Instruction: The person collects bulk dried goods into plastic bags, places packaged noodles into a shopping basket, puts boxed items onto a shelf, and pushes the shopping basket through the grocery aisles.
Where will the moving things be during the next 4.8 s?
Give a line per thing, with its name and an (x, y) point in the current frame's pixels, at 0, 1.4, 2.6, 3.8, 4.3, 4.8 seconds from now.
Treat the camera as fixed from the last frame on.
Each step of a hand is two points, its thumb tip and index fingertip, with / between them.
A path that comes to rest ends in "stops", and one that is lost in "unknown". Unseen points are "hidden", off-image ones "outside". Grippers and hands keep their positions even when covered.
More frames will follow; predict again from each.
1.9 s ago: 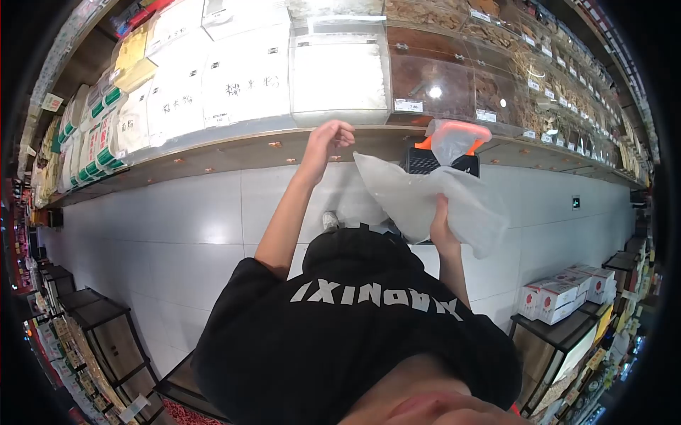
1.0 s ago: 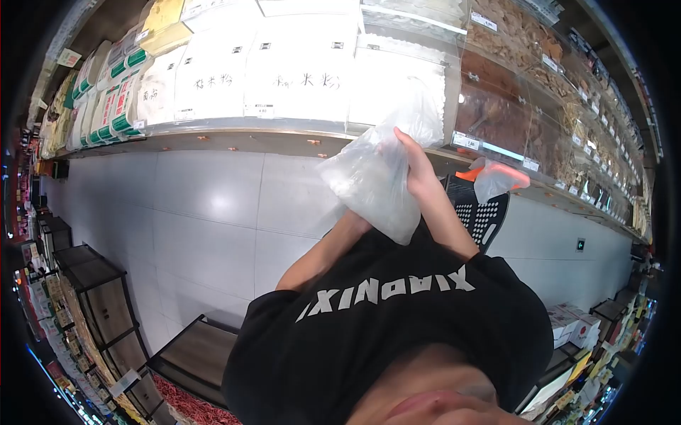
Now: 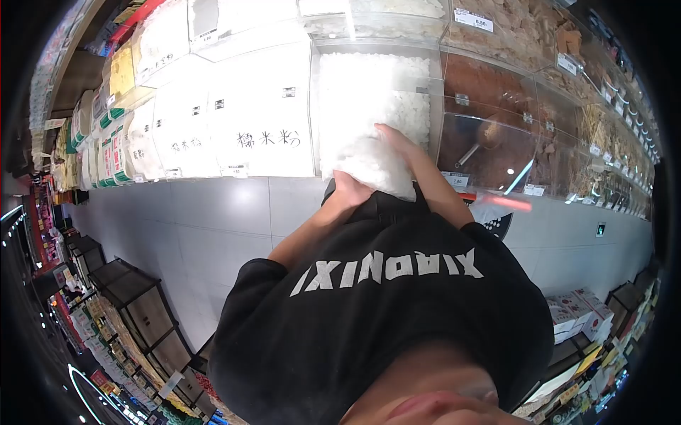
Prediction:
translucent plastic bag: (375, 165) (366, 139) (377, 91) (346, 168) (325, 228) (366, 249)
left hand: (346, 147)/(375, 142) (323, 149)/(323, 151) (283, 59)/(282, 54) (361, 258)/(364, 254) (298, 215)/(291, 193) (324, 204)/(323, 199)
right hand: (374, 126)/(361, 136) (406, 178)/(417, 181) (474, 48)/(476, 63) (425, 186)/(402, 160) (339, 240)/(340, 234) (391, 285)/(393, 277)

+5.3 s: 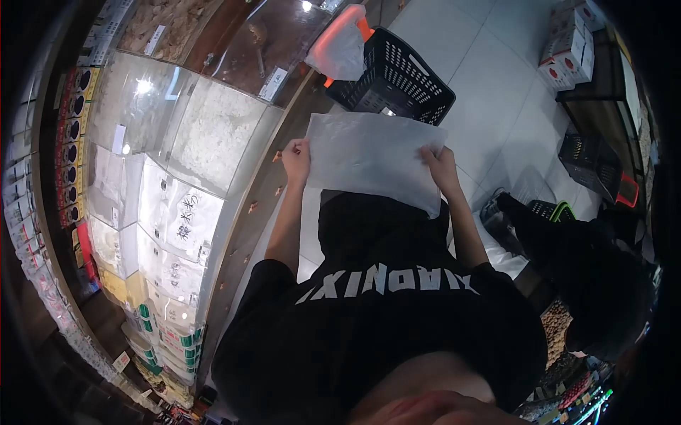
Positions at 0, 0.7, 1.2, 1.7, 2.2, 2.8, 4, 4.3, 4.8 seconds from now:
translucent plastic bag: (372, 159) (423, 115) (391, 42) (369, 61) (361, 51) (373, 54) (423, 77) (433, 59) (448, 29)
black shopping basket with orange handle: (389, 85) (396, 74) (379, 73) (409, 82) (409, 82) (410, 76) (427, 38) (437, 26) (447, 2)
left hand: (306, 139)/(306, 143) (335, 59)/(321, 42) (317, 45)/(331, 47) (328, 63)/(323, 69) (361, 45)/(354, 26) (371, 50)/(364, 50) (409, 71)/(407, 72) (419, 54)/(415, 53) (434, 22)/(429, 20)
right hand: (423, 146)/(422, 153) (439, 120)/(441, 124) (424, 26)/(425, 22) (411, 67)/(411, 70) (373, 65)/(399, 58) (349, 82)/(363, 80) (430, 83)/(431, 77) (436, 67)/(439, 70) (450, 31)/(454, 36)

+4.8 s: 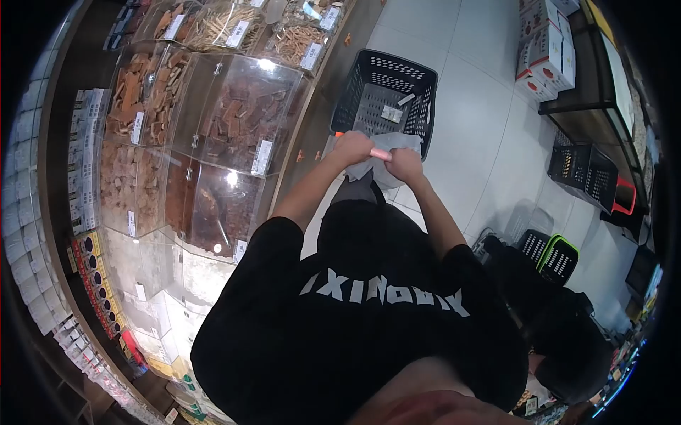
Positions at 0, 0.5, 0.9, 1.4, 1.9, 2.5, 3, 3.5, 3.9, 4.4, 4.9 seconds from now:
translucent plastic bag: (385, 155) (389, 117) (387, 133) (403, 212) (425, 248) (370, 215) (335, 166) (301, 159) (291, 192) (284, 229) (274, 231)
black shopping basket with orange handle: (386, 101) (387, 61) (396, 82) (384, 158) (365, 239) (354, 266) (363, 219) (359, 187) (348, 203) (335, 229) (305, 248)
left hand: (368, 153)/(363, 150) (380, 101)/(377, 101) (367, 114)/(365, 114) (379, 224)/(378, 224) (428, 272)/(427, 272) (396, 227)/(397, 232) (358, 159)/(364, 171) (308, 143)/(319, 144) (294, 173)/(306, 169) (279, 211)/(290, 206) (269, 207)/(282, 206)
right hand: (388, 159)/(394, 160) (397, 110)/(404, 112) (381, 127)/(393, 127) (408, 228)/(408, 216) (442, 256)/(436, 251) (375, 206)/(364, 209) (371, 157)/(340, 153) (334, 137)/(321, 131) (316, 168)/(306, 165) (291, 200)/(286, 200) (259, 214)/(257, 212)

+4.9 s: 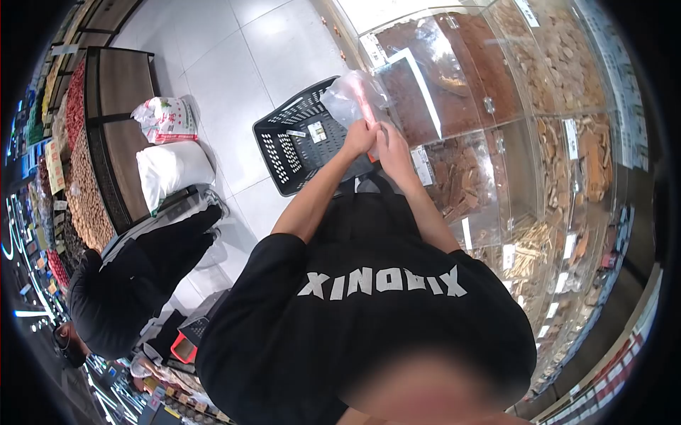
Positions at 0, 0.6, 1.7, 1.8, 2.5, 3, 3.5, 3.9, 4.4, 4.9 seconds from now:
small white and green box: (296, 133) (296, 133) (296, 133) (296, 133) (312, 147) (313, 162) (274, 185) (293, 214) (365, 300) (398, 350)
small white and green box: (317, 132) (317, 132) (317, 132) (317, 132) (329, 154) (328, 151) (316, 157) (337, 235) (386, 282) (412, 327)
left hand: (378, 124)/(369, 129) (379, 124)/(372, 126) (300, 137)/(301, 143) (300, 126)/(298, 134) (314, 151)/(311, 153) (309, 164)/(306, 164) (258, 198)/(261, 184) (270, 212)/(284, 213) (359, 311)/(373, 292) (392, 382)/(419, 367)
right hand: (378, 132)/(383, 121) (363, 83)/(355, 90) (325, 135)/(331, 133) (321, 127)/(326, 120) (321, 143)/(327, 133) (322, 147)/(326, 142) (296, 162)/(301, 152) (310, 234)/(319, 220) (362, 317)/(371, 302) (396, 373)/(424, 356)

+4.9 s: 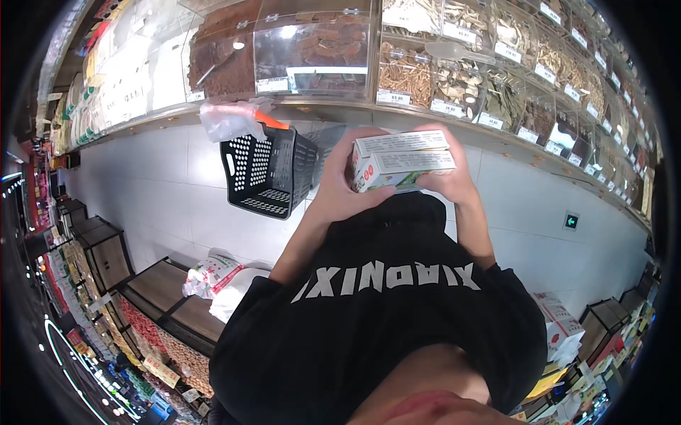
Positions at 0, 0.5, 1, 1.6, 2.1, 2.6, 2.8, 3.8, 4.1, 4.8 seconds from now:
translucent plastic bag: (232, 120) (232, 120) (232, 120) hidden hidden hidden hidden (230, 121) (268, 134) (343, 227)
black shopping basket with orange handle: (270, 172) (270, 172) (270, 172) (270, 172) hidden hidden hidden (262, 175) (267, 181) (314, 172)
small white and green box: (404, 170) (419, 116) (306, 4) outside outside outside outside hidden hidden hidden
small white and green box: (400, 142) (424, 85) outside outside outside outside outside hidden hidden hidden
left hand: (392, 188)/(381, 131) (386, 84)/(401, 77) outside outside outside outside outside (251, 112)/(244, 119) (282, 148)/(272, 149) (331, 252)/(323, 248)
right hand: (413, 183)/(412, 130) (412, 126)/(447, 71) (306, 0)/outside unknown

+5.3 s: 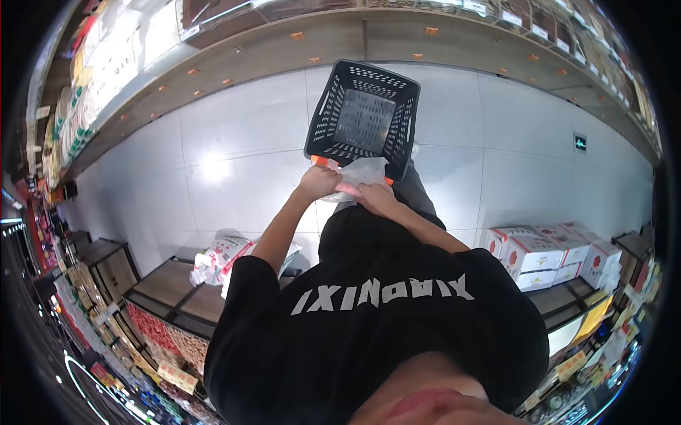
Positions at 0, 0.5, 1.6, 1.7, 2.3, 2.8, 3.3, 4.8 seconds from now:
translucent plastic bag: (356, 178) (378, 170) (480, 128) (490, 124) (525, 95) (550, 89) (573, 99) (585, 125)
black shopping basket with orange handle: (364, 119) (424, 140) (537, 113) (543, 109) (569, 79) (591, 89) (607, 104) (618, 121)
left hand: (337, 187)/(333, 183) (361, 154)/(363, 147) (470, 99)/(470, 97) (479, 95)/(479, 94) (523, 85)/(522, 85) (553, 77)/(552, 76) (573, 87)/(573, 87) (582, 117)/(579, 115)
right hand: (355, 199)/(362, 194) (369, 175)/(380, 175) (479, 126)/(480, 137) (489, 123)/(488, 135) (527, 102)/(529, 104) (553, 94)/(551, 97) (575, 102)/(574, 106) (590, 132)/(587, 127)

